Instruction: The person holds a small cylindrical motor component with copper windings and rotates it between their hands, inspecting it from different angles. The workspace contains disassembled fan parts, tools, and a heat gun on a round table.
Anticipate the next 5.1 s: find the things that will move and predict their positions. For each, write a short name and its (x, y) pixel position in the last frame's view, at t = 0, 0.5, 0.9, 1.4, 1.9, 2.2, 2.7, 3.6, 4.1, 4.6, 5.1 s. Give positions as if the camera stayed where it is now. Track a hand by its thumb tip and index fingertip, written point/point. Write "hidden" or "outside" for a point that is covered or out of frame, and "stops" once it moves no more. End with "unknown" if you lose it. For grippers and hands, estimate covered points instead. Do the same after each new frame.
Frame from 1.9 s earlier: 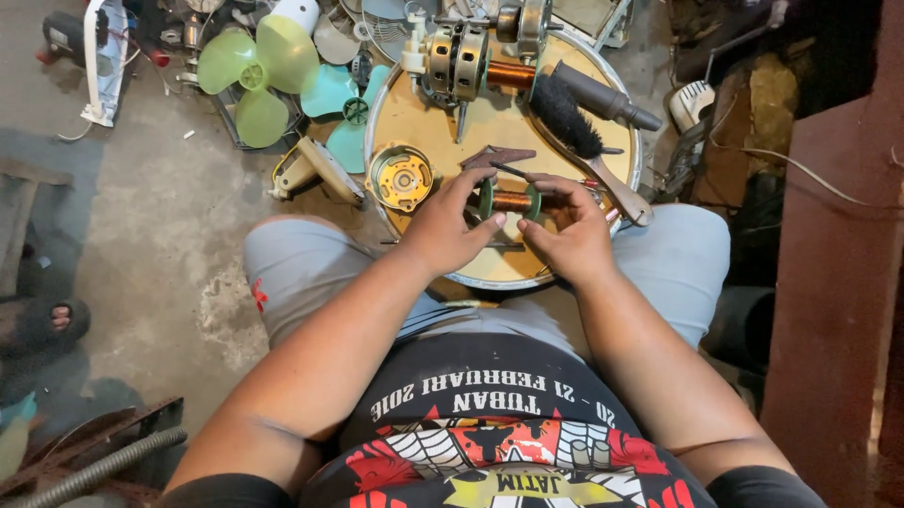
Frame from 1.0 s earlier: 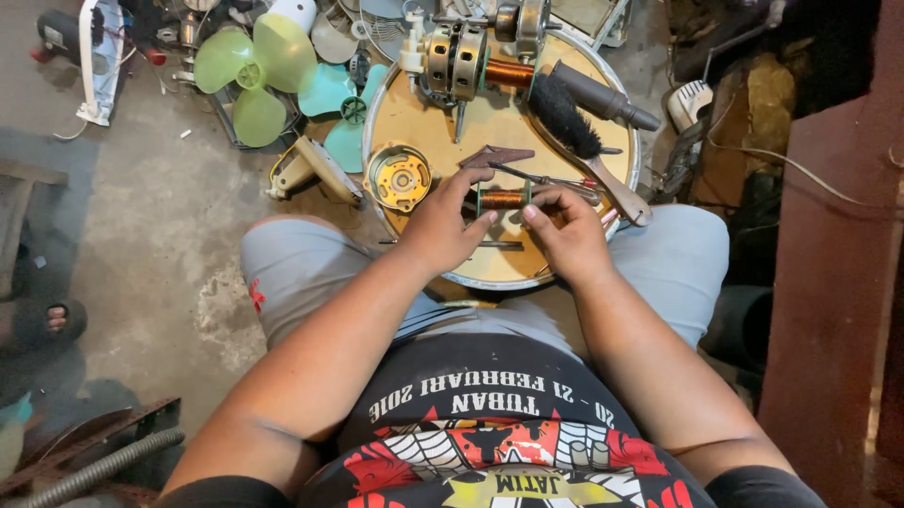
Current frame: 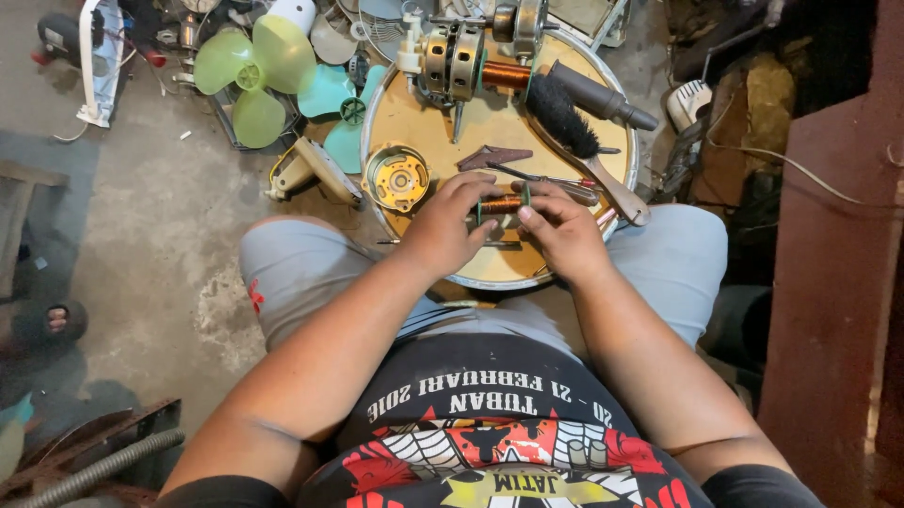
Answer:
small copper wire spool with green ends: (501, 205) (499, 206) (498, 209) (499, 204) (505, 199) (501, 197) (518, 215) (553, 180) (540, 234) (532, 233) (521, 223)
left hand: (491, 223)/(496, 189) (489, 220)/(496, 192) (490, 225)/(497, 197) (490, 217)/(493, 192) (490, 215)/(483, 174) (491, 211)/(481, 173) (472, 173)/(507, 165) (518, 216)/(522, 203) (515, 219)/(522, 183) (508, 258)/(514, 198) (492, 250)/(494, 188)
right hand: (520, 215)/(517, 205) (514, 224)/(513, 206) (514, 219)/(515, 207) (520, 220)/(525, 202) (532, 212)/(521, 203) (517, 224)/(520, 200) (539, 242)/(548, 177) (555, 213)/(588, 157) (558, 254)/(561, 206) (561, 257)/(562, 201) (552, 227)/(553, 189)

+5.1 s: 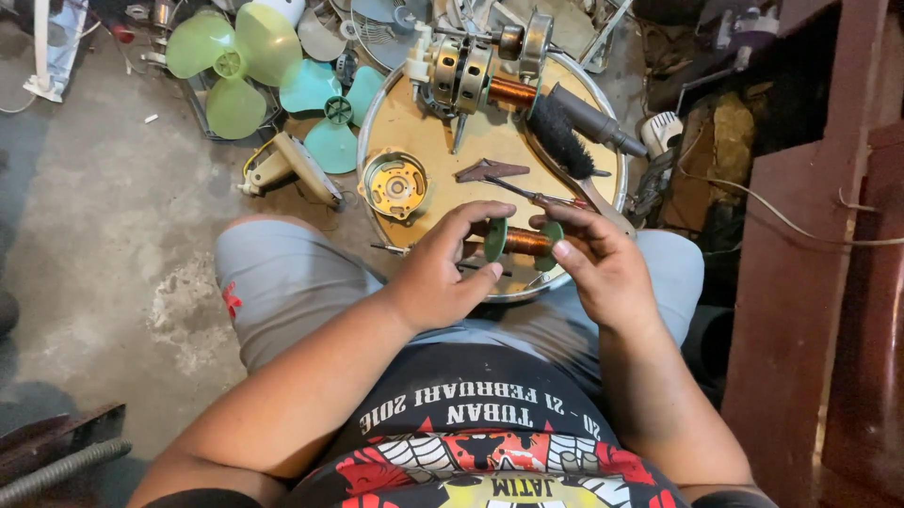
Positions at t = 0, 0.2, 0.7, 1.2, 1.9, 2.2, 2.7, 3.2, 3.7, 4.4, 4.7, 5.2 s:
left hand: (496, 266)/(502, 206) (501, 250)/(504, 206) (509, 259)/(499, 208) (501, 254)/(496, 212) (492, 255)/(498, 218) (497, 260)/(490, 207) (502, 262)/(500, 212) (509, 268)/(490, 206) (509, 263)/(496, 213) (496, 256)/(489, 216) stops
right hand: (553, 247)/(554, 210) (540, 270)/(558, 226) (542, 278)/(558, 236) (523, 278)/(540, 238) (542, 276)/(549, 212) (525, 284)/(543, 233) (526, 288)/(540, 246) (531, 283)/(542, 231) (525, 284)/(539, 236) (529, 276)/(538, 219) (521, 276)/(539, 231) (522, 278)/(543, 232)

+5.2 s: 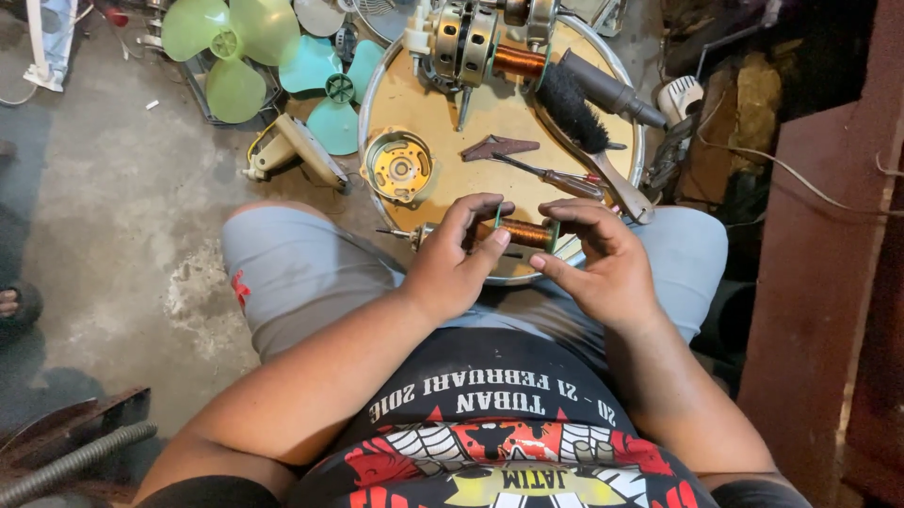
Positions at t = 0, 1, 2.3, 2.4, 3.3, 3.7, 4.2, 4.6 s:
small copper wire spool with green ends: (525, 233) (528, 228) (511, 210) stops
left hand: (504, 234)/(502, 197) (509, 240)/(490, 203) (496, 224)/(491, 177) (496, 216)/(491, 177) (499, 227)/(499, 178) stops
right hand: (533, 262)/(555, 213) (537, 255)/(552, 215) (518, 234)/(535, 194) (517, 232)/(539, 194) (517, 230)/(530, 187) (527, 221)/(535, 190) (528, 225)/(539, 187) (525, 220)/(536, 180)

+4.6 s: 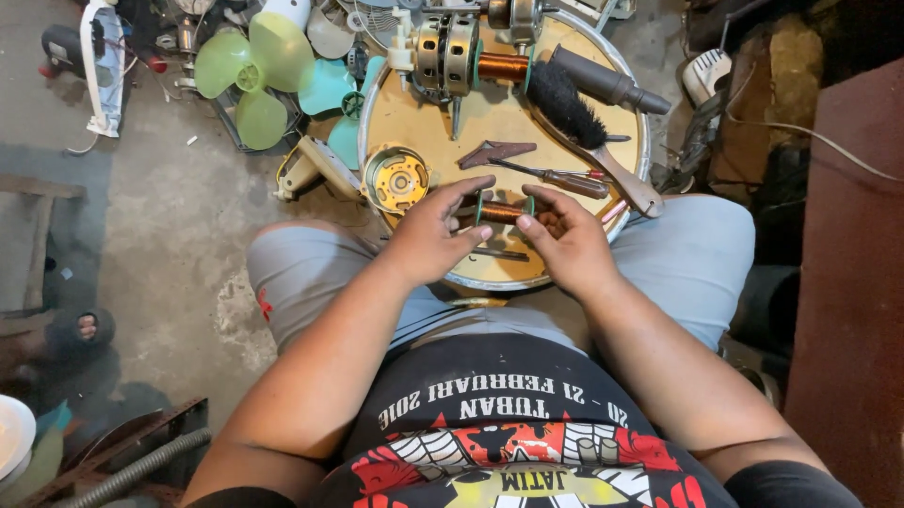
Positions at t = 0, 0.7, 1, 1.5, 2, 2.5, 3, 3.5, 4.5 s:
left hand: (490, 236)/(491, 178) (491, 240)/(489, 185) (487, 237)/(484, 178) (483, 230)/(483, 178) (487, 232)/(488, 189) (487, 237)/(491, 200) (490, 236)/(494, 203) stops
right hand: (521, 224)/(529, 182) (520, 227)/(535, 175) (517, 231)/(535, 189) (507, 241)/(527, 191) (518, 229)/(527, 181) (505, 244)/(519, 194) (500, 244)/(512, 206) (505, 240)/(519, 188) (514, 232)/(525, 186)

